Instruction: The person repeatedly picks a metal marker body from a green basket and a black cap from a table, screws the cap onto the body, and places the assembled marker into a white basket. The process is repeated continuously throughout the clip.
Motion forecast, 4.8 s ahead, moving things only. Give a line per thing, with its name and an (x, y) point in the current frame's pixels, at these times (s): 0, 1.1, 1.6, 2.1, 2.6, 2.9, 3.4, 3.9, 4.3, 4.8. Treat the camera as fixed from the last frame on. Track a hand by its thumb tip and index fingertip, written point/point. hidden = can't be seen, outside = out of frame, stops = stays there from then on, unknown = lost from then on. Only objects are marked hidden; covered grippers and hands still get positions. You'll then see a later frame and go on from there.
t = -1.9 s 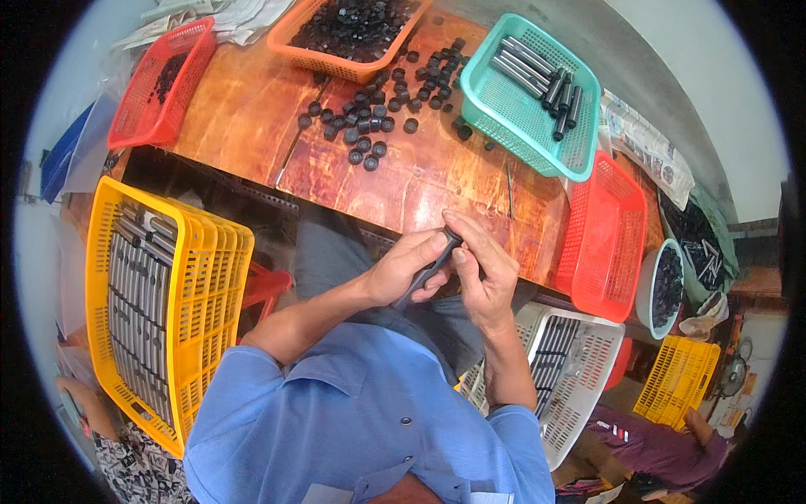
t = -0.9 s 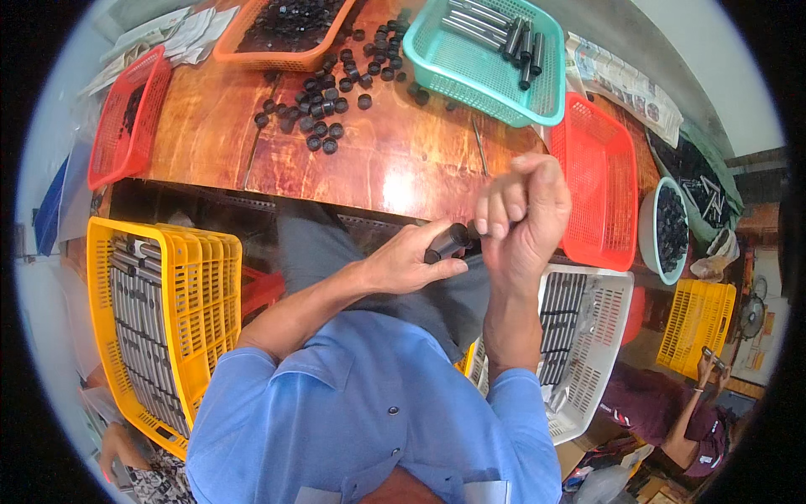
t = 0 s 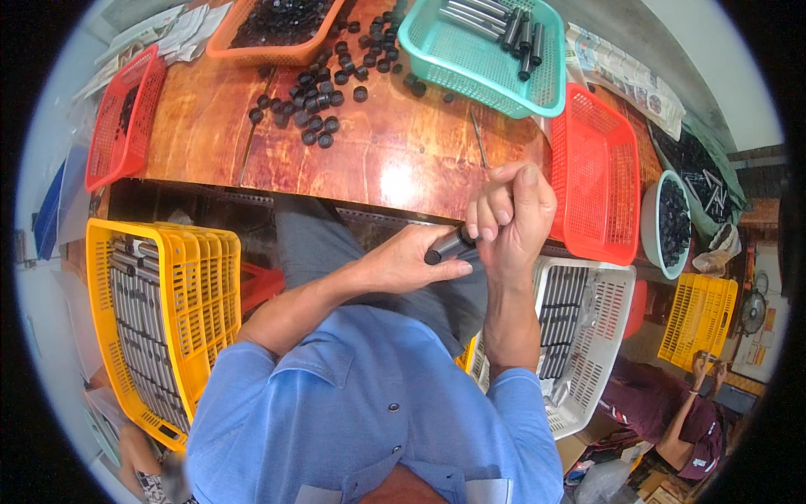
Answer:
dark metal marker body: (448, 246) (458, 234) (449, 234) (498, 267) (549, 359) (509, 367) (510, 363) (518, 365) hidden hidden
left hand: (468, 269)/(461, 249) (466, 247)/(451, 225) (432, 209)/(461, 222) (507, 226)/(509, 268) (466, 279)/(458, 280) (390, 258)/(386, 260) (377, 251)/(372, 253) (383, 265)/(379, 261) (346, 220)/(340, 208) unknown
right hand: (537, 165)/(498, 174) (573, 189)/(542, 198) (439, 263)/(459, 246) (481, 290)/(503, 280) (547, 370)/(551, 370) (510, 377)/(512, 374) (512, 370)/(512, 362) (511, 371)/(514, 362) (545, 369)/(551, 365) (582, 137)/(588, 125)

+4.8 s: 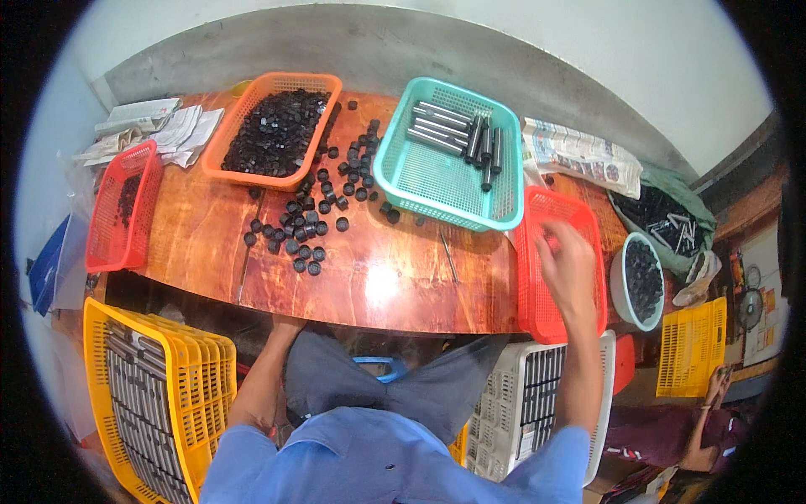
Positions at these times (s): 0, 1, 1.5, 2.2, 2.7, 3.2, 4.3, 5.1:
dark metal marker body: (474, 139) (493, 148) (417, 314) (403, 339) (421, 368) (430, 366) (425, 357) (571, 401)
right hand: (542, 241)/(546, 228) (527, 162)/(521, 166) (447, 351)/(456, 339) (483, 327)/(471, 332) (500, 293)/(469, 303) (490, 308)/(468, 319) (473, 306)/(457, 308) (549, 409)/(563, 399)

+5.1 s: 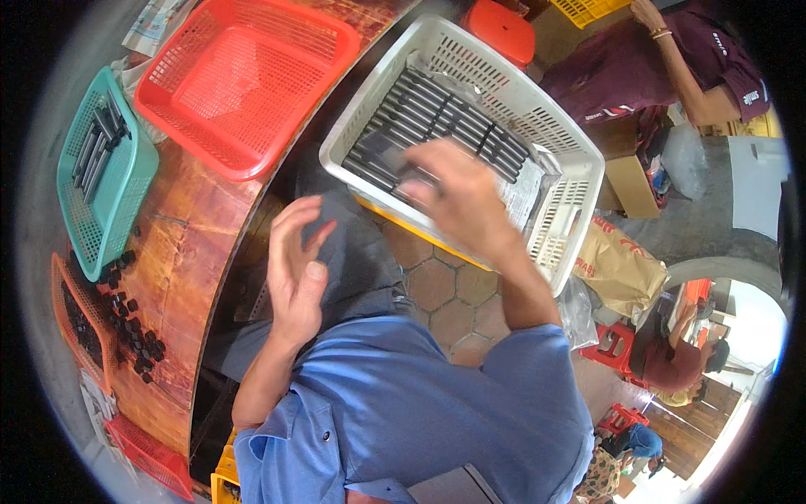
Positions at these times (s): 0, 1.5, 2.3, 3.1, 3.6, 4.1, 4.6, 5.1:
dark metal marker body: (401, 166) (489, 186) (487, 192) (489, 184) hidden hidden hidden hidden
dark metal marker body: hidden hidden hidden hidden (103, 162) (103, 162) (110, 166) (72, 224)
left hand: (308, 258)/(308, 210) (274, 289)/(276, 285) (277, 290)/(278, 287) (273, 295)/(273, 293) (280, 287)/(281, 285) (272, 285)/(277, 281) (271, 281)/(276, 276) (253, 323)/(252, 311)
right hand: (406, 191)/(412, 158) (490, 188)/(488, 183) (482, 190)/(482, 185) (492, 184)/(493, 175) (330, 200)/(319, 187) (95, 207)/(93, 199) (127, 146)/(124, 134) (87, 208)/(95, 186)

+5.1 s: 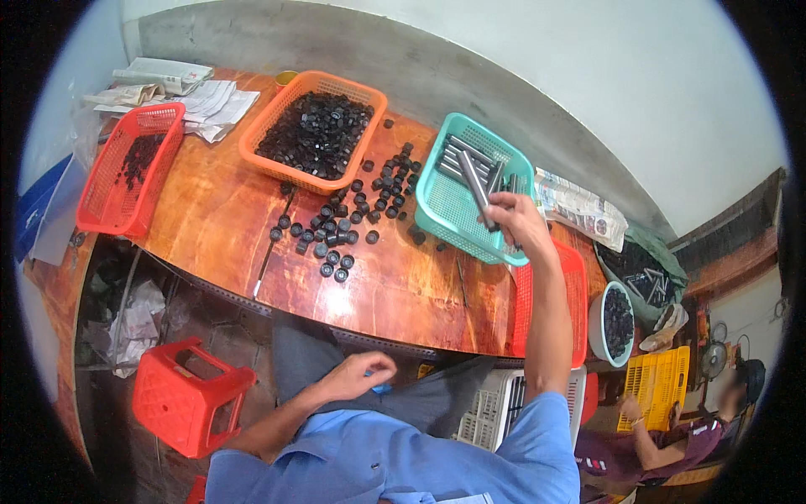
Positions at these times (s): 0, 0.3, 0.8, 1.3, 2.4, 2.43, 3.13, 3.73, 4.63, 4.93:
dark metal marker body: (477, 189) (440, 327) (439, 348) (359, 353) (364, 330) (364, 331) (368, 352) (387, 350) (409, 359) (421, 356)
black plastic cap: (340, 275) (340, 275) (340, 275) (345, 279) (390, 294) (390, 295) (378, 293) (408, 340) hidden hidden
left hand: (391, 372)/(394, 366) (436, 332)/(445, 299) (441, 367)/(444, 338) (370, 354)/(369, 332) (382, 339)/(375, 312) (382, 339)/(371, 306) (375, 358)/(377, 341) (385, 353)/(394, 342) (414, 327)/(418, 320) (434, 335)/(433, 322)
right hand: (489, 212)/(489, 207) (461, 345)/(438, 335) (448, 355)/(446, 353) (358, 286)/(357, 269) (397, 291)/(404, 281) (396, 292)/(402, 280) (384, 300)/(382, 283) (400, 348)/(389, 331) (436, 351)/(448, 328) (439, 348)/(447, 326)

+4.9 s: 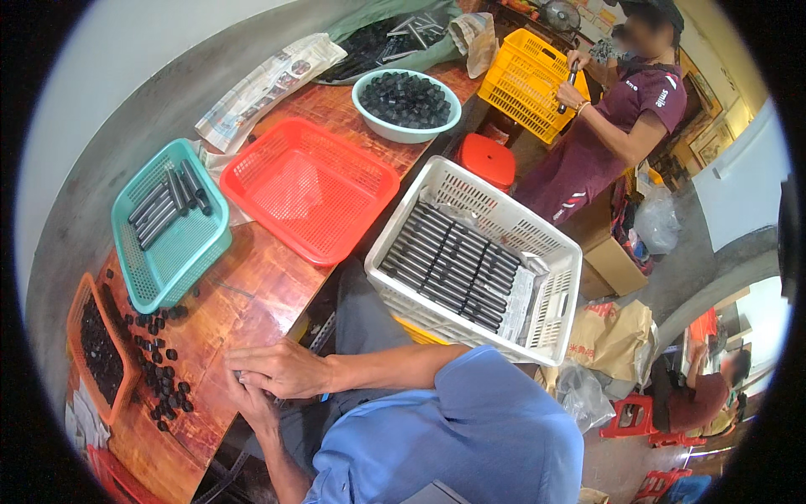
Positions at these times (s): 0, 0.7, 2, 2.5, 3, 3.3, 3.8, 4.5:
dark metal marker body: (259, 388) (281, 368) (319, 367) (316, 358) (316, 370) (319, 374) (319, 373) (314, 358)
left hand: (242, 368)/(242, 352) (255, 365)/(277, 379) (346, 367)/(327, 360) (332, 363)/(315, 361) (344, 367)/(333, 360) (348, 368)/(339, 363) (342, 367)/(332, 360) (324, 355)/(310, 353)
right hand: (247, 377)/(230, 360) (278, 315)/(270, 316) (288, 301)/(281, 320) (299, 293)/(289, 308) (294, 304)/(287, 323) (288, 312)/(285, 336) (305, 314)/(313, 343) (311, 292)/(314, 325)

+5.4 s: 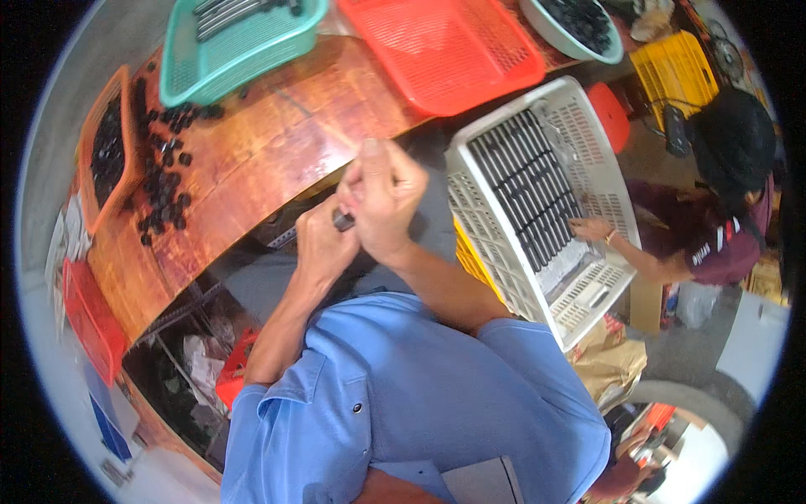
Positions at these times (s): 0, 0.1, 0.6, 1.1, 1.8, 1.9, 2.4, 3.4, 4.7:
dark metal marker body: (344, 219) (343, 219) (339, 231) (395, 218) (517, 255) (545, 264) (537, 299) (521, 290) (520, 288)
left hand: (358, 214)/(351, 208) (357, 215)/(349, 211) (315, 187)/(334, 228) (376, 181)/(397, 214) (420, 238)/(416, 234) (411, 243)/(404, 239) (389, 244)/(383, 240) (379, 244)/(374, 241) (368, 254)/(366, 250)
right hand: (367, 142)/(355, 181) (368, 142)/(355, 180) (351, 249)/(369, 229) (397, 249)/(408, 218) (525, 276)/(534, 260) (546, 286)/(553, 284) (547, 301)/(550, 299) (521, 287)/(522, 295) (517, 291)/(519, 297)

